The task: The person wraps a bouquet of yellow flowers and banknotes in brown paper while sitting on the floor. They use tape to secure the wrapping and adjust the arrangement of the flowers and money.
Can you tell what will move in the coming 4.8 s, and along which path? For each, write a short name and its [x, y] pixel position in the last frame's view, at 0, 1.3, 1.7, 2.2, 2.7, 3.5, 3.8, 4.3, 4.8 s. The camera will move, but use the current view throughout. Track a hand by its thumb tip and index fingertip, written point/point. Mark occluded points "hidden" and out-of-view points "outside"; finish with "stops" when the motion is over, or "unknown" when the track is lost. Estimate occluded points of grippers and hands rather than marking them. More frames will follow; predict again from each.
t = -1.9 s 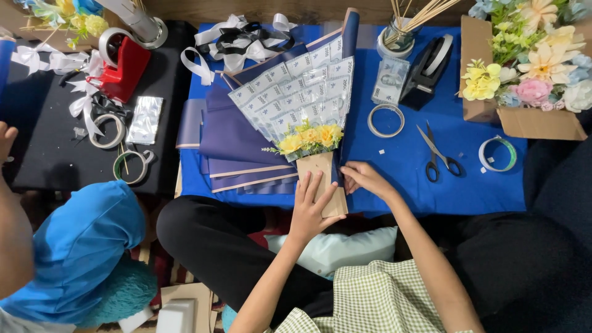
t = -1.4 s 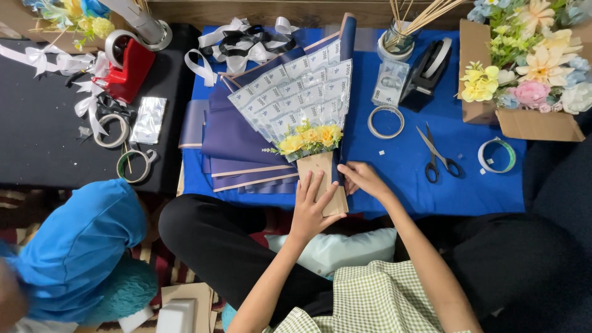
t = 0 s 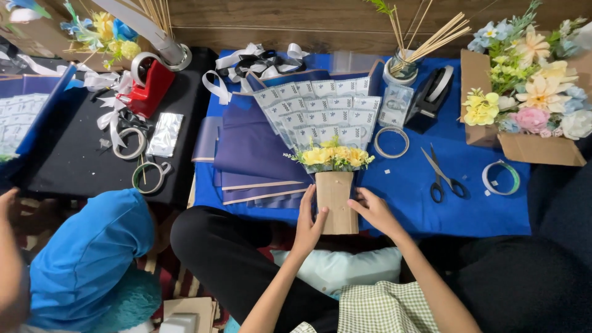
left hand: [326, 206]/[315, 184] [268, 159]/[266, 150] [258, 104]/[254, 110] [247, 109]/[244, 112] [252, 106]/[249, 111] [243, 104]/[248, 110] [248, 102]/[249, 111] [259, 107]/[254, 113] [257, 113]/[253, 117]
right hand: [346, 201]/[352, 190] [344, 194]/[357, 190] [340, 194]/[357, 191] [345, 199]/[357, 193] [342, 200]/[351, 193] [341, 202]/[347, 198] [369, 170]/[370, 178] [354, 81]/[357, 80] [365, 78]/[368, 80]

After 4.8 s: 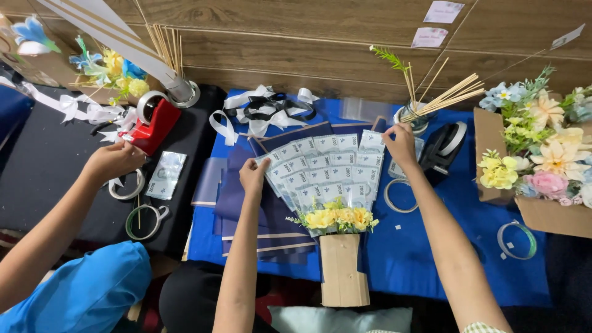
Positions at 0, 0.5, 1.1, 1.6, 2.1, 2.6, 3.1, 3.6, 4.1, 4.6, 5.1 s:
left hand: [268, 161]/[263, 164] [270, 157]/[264, 159] [273, 156]/[267, 159] stops
right hand: [382, 134]/[386, 135] [377, 131]/[385, 135] [376, 142]/[379, 146] [381, 148]/[385, 154] [381, 151]/[383, 155] [379, 151]/[383, 155] [385, 140]/[393, 144] stops

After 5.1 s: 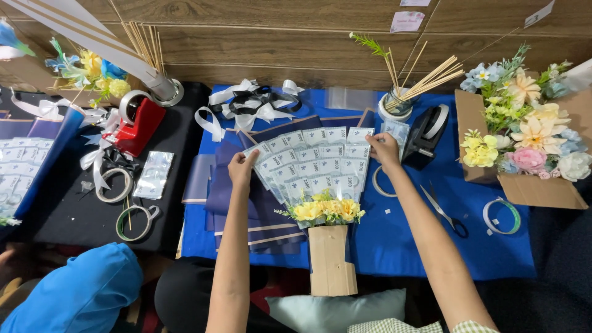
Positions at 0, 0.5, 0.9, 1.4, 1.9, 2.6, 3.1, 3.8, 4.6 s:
banknote bouquet with yellow flowers, navy wrap and cardboard base: [321, 192] [321, 193] [322, 193] [321, 192] [318, 191] [318, 199] [318, 199] [318, 196] [328, 177]
left hand: [257, 152]/[251, 156] [256, 150]/[250, 156] [257, 156]/[251, 157] [257, 155]/[250, 156] [249, 146]/[248, 155] [253, 195]/[250, 185] [282, 237]/[277, 229] [317, 253]/[302, 237] [318, 256]/[299, 221]
right hand: [364, 134]/[371, 137] [352, 133]/[351, 127] [334, 149]/[341, 140] [330, 150]/[337, 138] [389, 179]/[386, 166] [379, 229]/[371, 224] [359, 243]/[354, 240] [349, 249]/[350, 238] [341, 251]/[341, 222]

